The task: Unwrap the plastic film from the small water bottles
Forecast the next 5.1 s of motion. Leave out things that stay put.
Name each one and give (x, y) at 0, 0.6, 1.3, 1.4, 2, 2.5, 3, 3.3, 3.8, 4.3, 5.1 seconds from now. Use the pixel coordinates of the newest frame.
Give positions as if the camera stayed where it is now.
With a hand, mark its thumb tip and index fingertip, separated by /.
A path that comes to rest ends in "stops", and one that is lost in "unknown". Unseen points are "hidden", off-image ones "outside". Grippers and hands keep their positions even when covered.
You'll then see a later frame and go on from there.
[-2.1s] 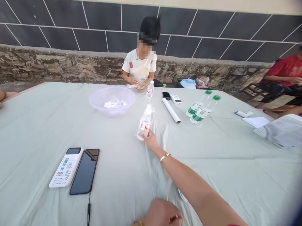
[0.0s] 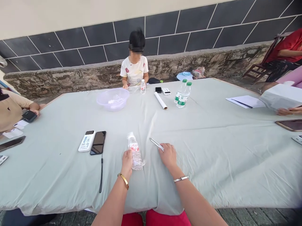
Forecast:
small water bottle with red and white label: (133, 153) (132, 154) (132, 150) (130, 148) (128, 147) (128, 153) (130, 157) (131, 157) (128, 157) (121, 159) (116, 158)
clear plastic film: (134, 153) (133, 156) (135, 152) (134, 152) (132, 150) (134, 157) (137, 162) (137, 160) (136, 159) (132, 159) (129, 156)
right hand: (161, 147)/(160, 145) (136, 150)/(138, 156) (142, 144)/(143, 150) (139, 146)/(141, 152) (140, 144)/(141, 151) (141, 150)/(143, 154) (138, 145)/(140, 150) (144, 143)/(146, 148) (142, 145)/(142, 148) (145, 146)/(144, 149) (146, 146)/(145, 149)

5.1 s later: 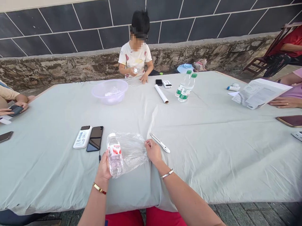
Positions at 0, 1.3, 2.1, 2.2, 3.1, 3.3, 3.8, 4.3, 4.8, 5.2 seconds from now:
small water bottle with red and white label: (115, 155) (127, 150) (134, 149) (134, 149) (148, 127) (151, 128) (151, 125) stops
clear plastic film: (129, 153) (131, 150) (124, 142) (124, 142) (122, 138) (118, 138) (132, 142) (135, 157) (120, 167) (142, 170)
left hand: (111, 149)/(116, 149) (122, 146)/(125, 147) (116, 146)/(120, 149) (115, 145)/(119, 148) (110, 141)/(114, 144) (105, 139)/(108, 143) (120, 140)/(125, 144) (129, 152)/(133, 155) (107, 140)/(109, 140) (130, 185)/(134, 151)
right hand: (146, 142)/(145, 145) (130, 154)/(132, 146) (129, 156)/(134, 145) (129, 156)/(134, 143) (144, 130)/(148, 125) (149, 125)/(149, 124) (144, 130)/(152, 121) (136, 135)/(132, 128) (136, 177)/(128, 177) (151, 165)/(149, 170)

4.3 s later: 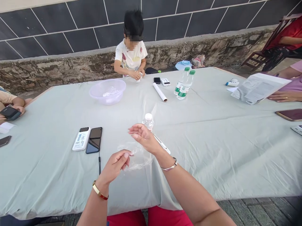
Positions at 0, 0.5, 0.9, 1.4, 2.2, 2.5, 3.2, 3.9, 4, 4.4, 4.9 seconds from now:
small water bottle with red and white label: (148, 122) (148, 122) (148, 122) (148, 122) (148, 122) (149, 123) (152, 102) (148, 91) stops
clear plastic film: (135, 157) (120, 168) (142, 170) (129, 148) (120, 140) (120, 131) hidden hidden hidden hidden hidden
left hand: (128, 153)/(133, 155) (106, 141)/(108, 141) (130, 186)/(133, 151) (118, 141)/(117, 141) (118, 136)/(114, 137) (117, 127)/(116, 121) unknown
right hand: (134, 136)/(131, 128) (136, 177)/(129, 177) (151, 165)/(149, 170) (141, 158)/(140, 157) (150, 133)/(156, 125) (146, 131)/(149, 125) (148, 109)/(153, 107) (144, 111)/(147, 107) (141, 123)/(142, 118) (143, 142)/(139, 135) (142, 141)/(138, 136)

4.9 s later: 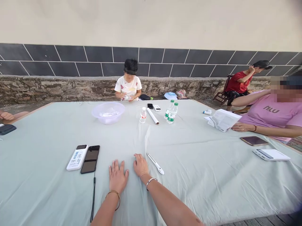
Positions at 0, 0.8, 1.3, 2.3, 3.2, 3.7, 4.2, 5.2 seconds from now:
small water bottle with red and white label: (127, 97) (127, 97) (127, 97) (127, 97) (130, 117) (135, 154) (140, 179) (138, 188)
white utility knife: (155, 163) (155, 163) (155, 163) (155, 163) (155, 163) (155, 163) (155, 163) (140, 157)
clear plastic film: hidden (130, 112) (130, 112) (130, 112) (133, 117) (137, 158) (129, 173) (132, 172)
left hand: (125, 170)/(123, 161) (125, 171)/(121, 163) (125, 170)/(121, 162) (127, 172)/(123, 162) (128, 174)/(124, 163) (124, 168)/(124, 162) (124, 171)/(131, 170) (127, 168)/(132, 168)
right hand: (137, 161)/(133, 156) (136, 162)/(134, 156) (137, 160)/(135, 157) (132, 132)/(132, 128) (130, 124)/(135, 122) (131, 168)/(133, 161) (133, 180)/(133, 181) (144, 160)/(140, 157)

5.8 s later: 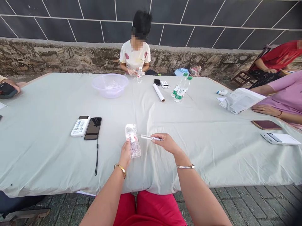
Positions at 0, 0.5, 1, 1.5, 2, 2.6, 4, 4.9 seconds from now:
small water bottle with red and white label: (134, 142) (134, 141) (134, 141) (128, 140) (126, 137) (125, 136) (132, 141) (137, 143)
white utility knife: (151, 138) (159, 133) stops
clear plastic film: (133, 141) (134, 140) (134, 141) (129, 140) (128, 137) (129, 137) (133, 142) (137, 143)
left hand: (129, 138)/(134, 139) (130, 138)/(135, 140) (130, 138)/(134, 140) (123, 138)/(127, 139) (121, 136)/(125, 138) (118, 134)/(125, 133) (125, 138)/(133, 140) (133, 135)/(130, 143)
right hand: (153, 140)/(150, 139) (146, 138)/(147, 137) (140, 139)/(142, 144) (140, 138)/(141, 143) (135, 143)/(137, 148) (139, 142)/(142, 145) unknown

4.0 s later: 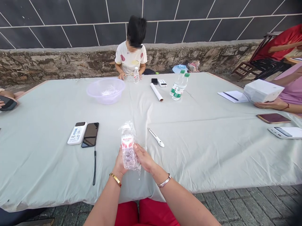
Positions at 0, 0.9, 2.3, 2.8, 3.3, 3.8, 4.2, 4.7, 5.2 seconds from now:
small water bottle with red and white label: (128, 148) (133, 150) (143, 145) (147, 145) (145, 143) (146, 141) (148, 121) (147, 107) (148, 105)
clear plastic film: (129, 149) (133, 150) (123, 147) (123, 152) (125, 148) (120, 157) (116, 146) (123, 143) (124, 142)
left hand: (123, 143)/(131, 145) (129, 141)/(127, 149) (105, 145)/(102, 142) (107, 145)/(106, 143) (112, 160)/(110, 143) (113, 153)/(114, 151) (107, 147)/(107, 143) (115, 145)/(116, 143) (117, 143)/(118, 141)

